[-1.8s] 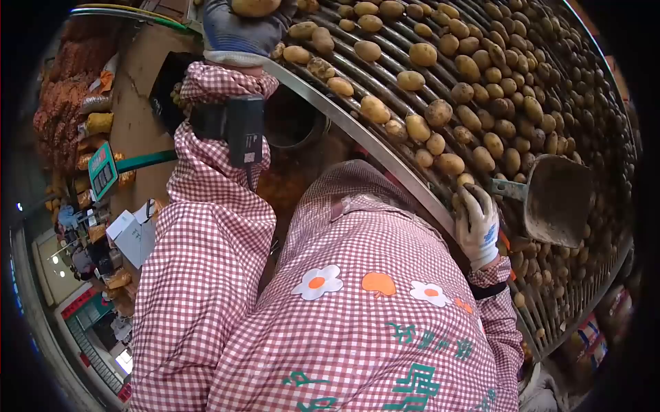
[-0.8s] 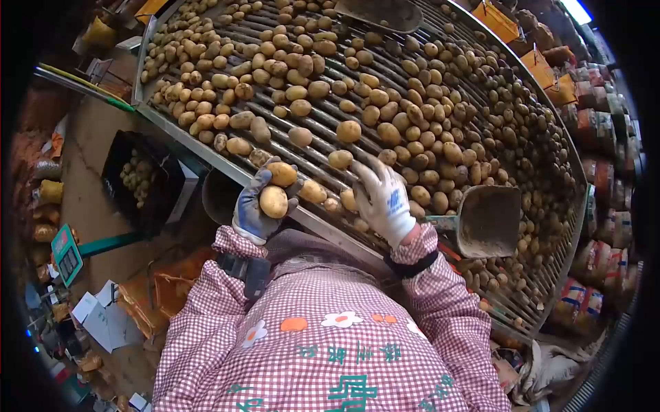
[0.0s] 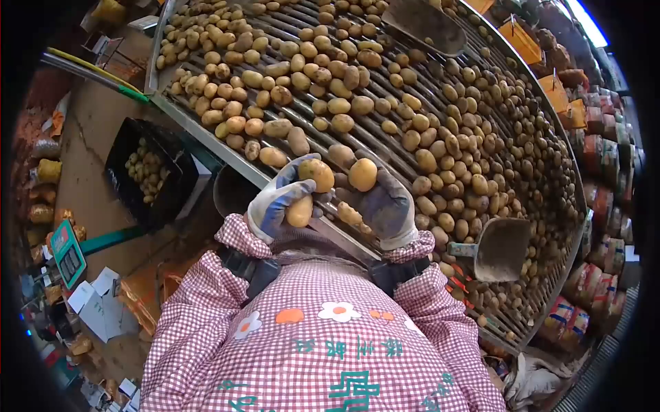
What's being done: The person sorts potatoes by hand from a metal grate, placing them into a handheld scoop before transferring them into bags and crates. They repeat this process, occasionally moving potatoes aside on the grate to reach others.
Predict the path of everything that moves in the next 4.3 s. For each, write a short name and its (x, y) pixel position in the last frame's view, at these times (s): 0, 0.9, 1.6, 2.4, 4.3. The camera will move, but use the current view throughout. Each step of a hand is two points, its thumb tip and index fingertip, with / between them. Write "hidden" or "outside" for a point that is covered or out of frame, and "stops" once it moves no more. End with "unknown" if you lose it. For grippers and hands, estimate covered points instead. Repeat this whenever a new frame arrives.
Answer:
pair of yellow potatoes: (308, 192) (278, 282) (223, 330) (222, 306) hidden
round yellow potato: (362, 174) (379, 222) (382, 220) (295, 280) hidden
left hand: (309, 182)/(319, 160) (253, 274)/(274, 248) (215, 333)/(204, 314) (199, 304)/(208, 285) (282, 378)/(279, 369)
right hand: (385, 171)/(357, 153) (390, 216)/(361, 218) (383, 217)/(355, 218) (273, 279)/(267, 284) (298, 289)/(297, 286)

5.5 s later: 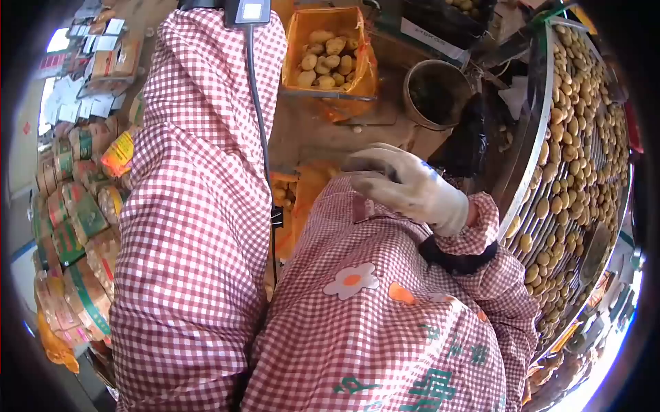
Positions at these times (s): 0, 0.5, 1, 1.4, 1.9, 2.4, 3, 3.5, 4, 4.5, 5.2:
heap of loose potatoes: hidden hidden hidden hidden hidden (533, 278) (548, 259) (546, 324) stops

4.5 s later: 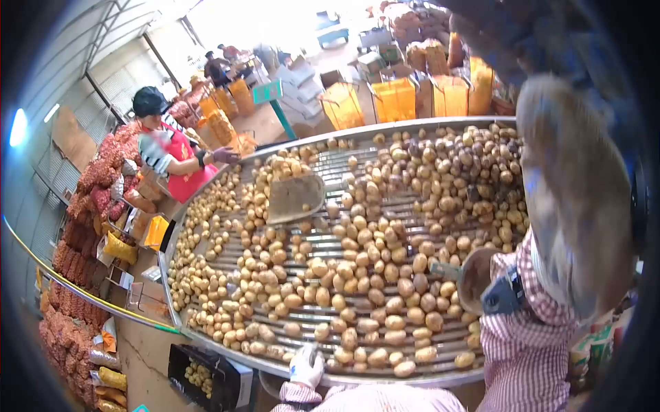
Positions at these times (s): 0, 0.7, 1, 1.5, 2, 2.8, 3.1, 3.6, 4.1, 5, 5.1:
metal scoop with green handle: (476, 280) (476, 280) (476, 280) (476, 280) (476, 280) (504, 277) (511, 281) stops
heap of loose potatoes: (392, 294) (392, 294) (392, 294) (392, 294) (413, 292) (358, 253) (311, 294) (334, 311) (311, 311) (231, 286) (226, 282)
left hand: (321, 355)/(316, 345) (319, 354)/(313, 345) (311, 351)/(307, 343) (302, 357)/(297, 348) (305, 357)/(299, 348) (305, 357)/(301, 348) (305, 357)/(300, 348) (303, 357)/(299, 349) (292, 363)/(287, 352) (228, 341)/(220, 330) (227, 341)/(220, 330)
right hand: (452, 144)/(450, 59) (369, 329)/(365, 320) (383, 328)/(382, 324) (435, 293)/(445, 276) (410, 300)/(419, 280) (369, 237)/(378, 217) (315, 320)/(304, 305) (401, 296)/(398, 273) (345, 345)/(342, 302) (234, 300)/(234, 271) (227, 296)/(225, 271)

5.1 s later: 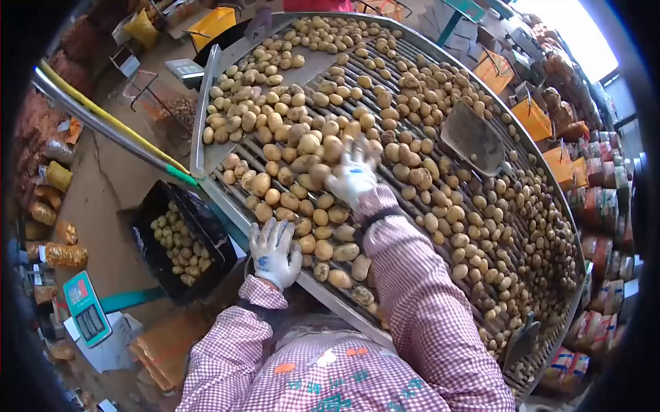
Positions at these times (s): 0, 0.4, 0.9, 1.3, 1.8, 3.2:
heap of loose potatoes: (325, 149) (309, 189) (313, 220) stops
left hand: (296, 248)/(290, 225) (295, 248)/(291, 225) (296, 242)/(290, 216) (228, 164)/(239, 166) (311, 201)/(321, 198) (407, 265)/(419, 256)
right hand: (326, 176)/(346, 140) (321, 282)/(321, 247) (395, 289)/(406, 261) (404, 297)/(412, 272) (403, 294)/(412, 268) (451, 357)/(454, 355)

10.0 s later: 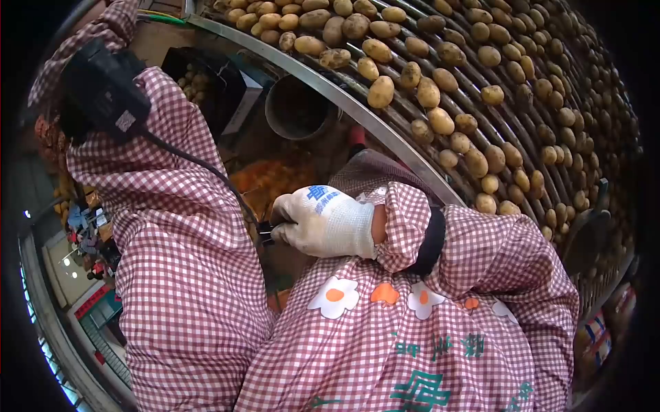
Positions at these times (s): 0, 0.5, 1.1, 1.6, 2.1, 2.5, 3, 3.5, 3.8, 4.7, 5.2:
heap of loose potatoes: (304, 21) (304, 21) (304, 21) (304, 21) (304, 21) (304, 21) outside outside outside stops

